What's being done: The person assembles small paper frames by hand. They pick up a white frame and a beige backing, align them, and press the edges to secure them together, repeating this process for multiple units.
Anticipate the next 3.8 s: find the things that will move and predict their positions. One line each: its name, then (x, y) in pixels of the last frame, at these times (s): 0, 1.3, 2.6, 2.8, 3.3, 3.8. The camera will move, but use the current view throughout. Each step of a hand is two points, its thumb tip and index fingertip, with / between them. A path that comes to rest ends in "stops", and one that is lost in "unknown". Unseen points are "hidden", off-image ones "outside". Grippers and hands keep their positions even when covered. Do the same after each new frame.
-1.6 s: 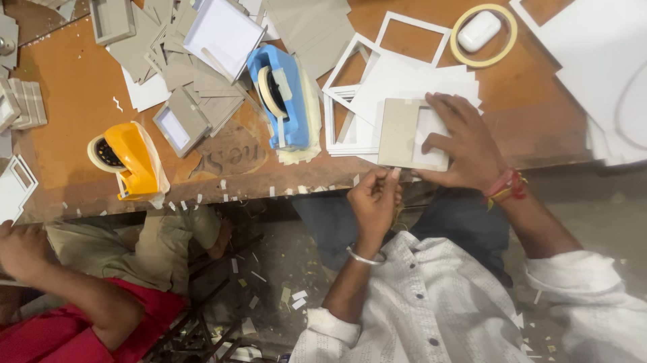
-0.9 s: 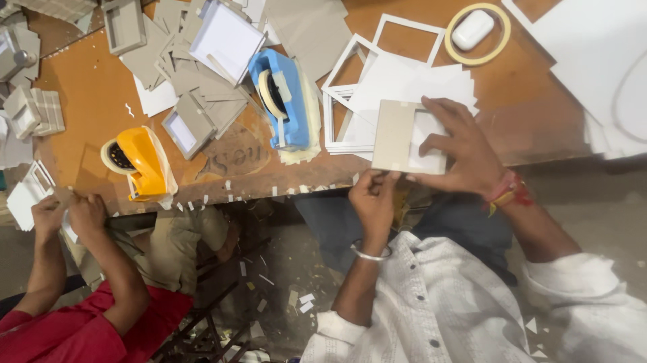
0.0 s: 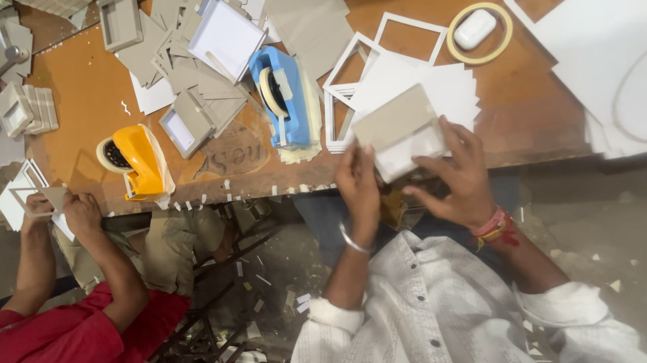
white and beige window card frame: (409, 86) (409, 86) (416, 109) (443, 96) (415, 89) (416, 82)
left hand: (368, 149)/(366, 143) (349, 145)/(346, 140) (404, 172)/(369, 144) (436, 185)/(430, 169) (396, 160)/(397, 152) (400, 160)/(400, 154)
right hand: (409, 191)/(418, 160) outside (456, 145)/(476, 122) (463, 137)/(493, 105) (404, 162)/(407, 127) (404, 160)/(403, 135)

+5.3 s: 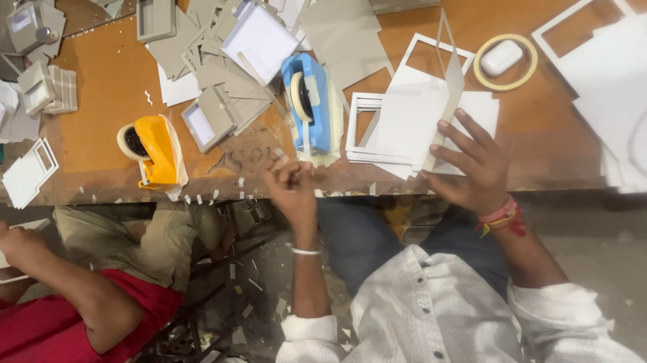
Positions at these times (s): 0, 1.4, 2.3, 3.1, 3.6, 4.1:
white and beige window card frame: (448, 99) (449, 101) (482, 102) (458, 92) (465, 95) (468, 92)
left hand: (308, 160)/(278, 150) (423, 169)/(396, 144) (402, 160)/(388, 145) (422, 171)/(385, 141) (428, 172)/(391, 137) (431, 173)/(397, 137)
right hand: (426, 166)/(434, 148) (430, 185)/(436, 154) (460, 177)/(503, 149) (430, 172)/(434, 169) (437, 176)/(439, 170) (436, 174)/(441, 163)

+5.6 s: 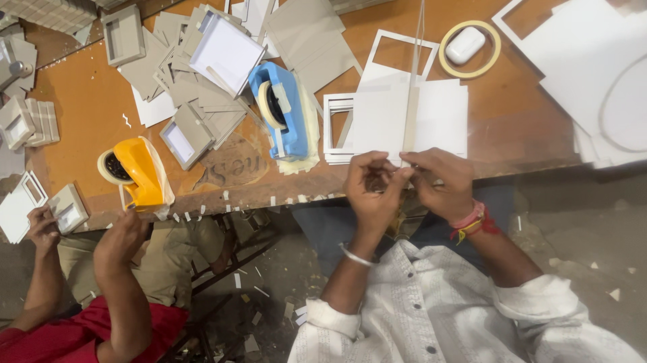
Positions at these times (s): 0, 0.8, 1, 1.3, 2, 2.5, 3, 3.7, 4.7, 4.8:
white and beige window card frame: (413, 91) (430, 120) (449, 131) (437, 174) (413, 132) stops
left hand: (406, 171)/(387, 157) (364, 178)/(352, 162) (377, 194)/(367, 177) (387, 198)/(376, 182) (386, 170)/(374, 156) (382, 169)/(376, 158) (379, 168)/(376, 158) (275, 154)/(277, 157) (348, 178)/(324, 166) (369, 175)/(345, 163)
right hand: (409, 169)/(405, 153) (466, 150)/(491, 113) (442, 151)/(448, 137) (434, 158)/(436, 140) (410, 169)/(405, 164) stops

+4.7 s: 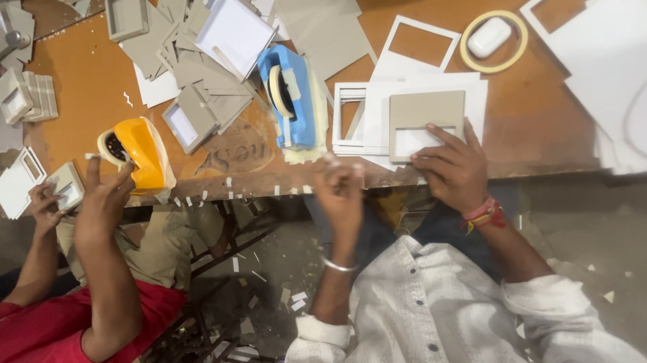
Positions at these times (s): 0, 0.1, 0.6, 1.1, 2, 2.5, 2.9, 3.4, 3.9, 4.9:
white and beige window card frame: (427, 126) (427, 125) (424, 126) (419, 140) (409, 141) (414, 91) (418, 131) (415, 140) stops
left hand: (358, 170)/(333, 156) (380, 168)/(355, 155) (394, 159)/(363, 143) (402, 176)/(370, 162) (387, 160)/(350, 141) (393, 135)/(377, 99) (398, 162)/(398, 134) (383, 169)/(386, 145) (387, 171)/(389, 145) (383, 171)/(384, 155)
right hand: (421, 162)/(415, 163) (421, 162)/(415, 161) (420, 163)/(415, 162) (428, 174)/(430, 171) (417, 189)/(409, 181) (433, 165)/(436, 148) (421, 173)/(422, 121) (428, 176)/(428, 136) (430, 178)/(428, 138) (430, 181)/(425, 142)

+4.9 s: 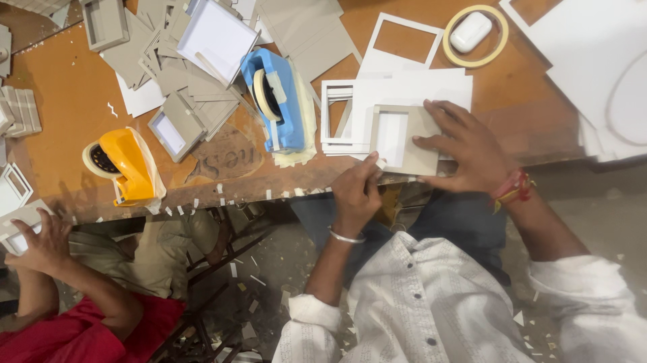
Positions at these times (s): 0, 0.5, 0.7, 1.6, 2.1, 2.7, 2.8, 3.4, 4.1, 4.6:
white and beige window card frame: (403, 140) (403, 143) (404, 145) (409, 166) (398, 142) stops
left hand: (375, 171)/(375, 155) (409, 177)/(411, 187) (411, 177)/(406, 191) (396, 198)/(397, 184) (367, 142)/(338, 121) (386, 183)/(372, 140) (380, 178)/(375, 142) (368, 175)/(369, 168) (286, 160)/(285, 165) (277, 147)/(242, 136)
right hand: (424, 178)/(416, 140) (423, 180)/(417, 144) (424, 181)/(417, 146) (430, 214)/(427, 168) (409, 216)/(419, 190) (418, 185)/(400, 124) (416, 185)/(395, 126) (408, 176)/(392, 134) stops

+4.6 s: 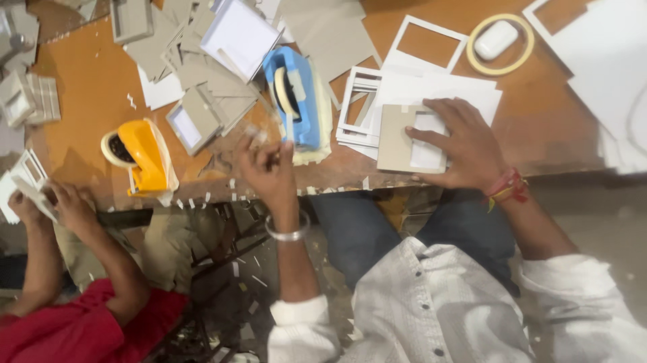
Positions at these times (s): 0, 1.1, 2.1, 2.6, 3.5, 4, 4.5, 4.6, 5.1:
white and beige window card frame: (413, 138) (413, 140) (431, 134) (395, 50) hidden hidden hidden hidden hidden
white and beige window card frame: (418, 103) (418, 103) (418, 103) (418, 103) (417, 108) (412, 118) (426, 138) (432, 140) (443, 146)
left hand: (291, 140)/(256, 127) (393, 165)/(356, 145) (367, 157)/(343, 144) (359, 145)/(350, 141) (364, 146)/(350, 138) (389, 164)/(362, 150) (398, 183)/(357, 154) (399, 179)/(359, 150) (446, 195)/(443, 170)
right hand: (418, 174)/(408, 131) (417, 174)/(409, 130) (454, 175)/(451, 146) (426, 89)/(430, 71) (436, 156)/(446, 110) (436, 178)/(440, 175) (462, 177)/(482, 133) (461, 172)/(476, 134) (471, 158)/(493, 124)

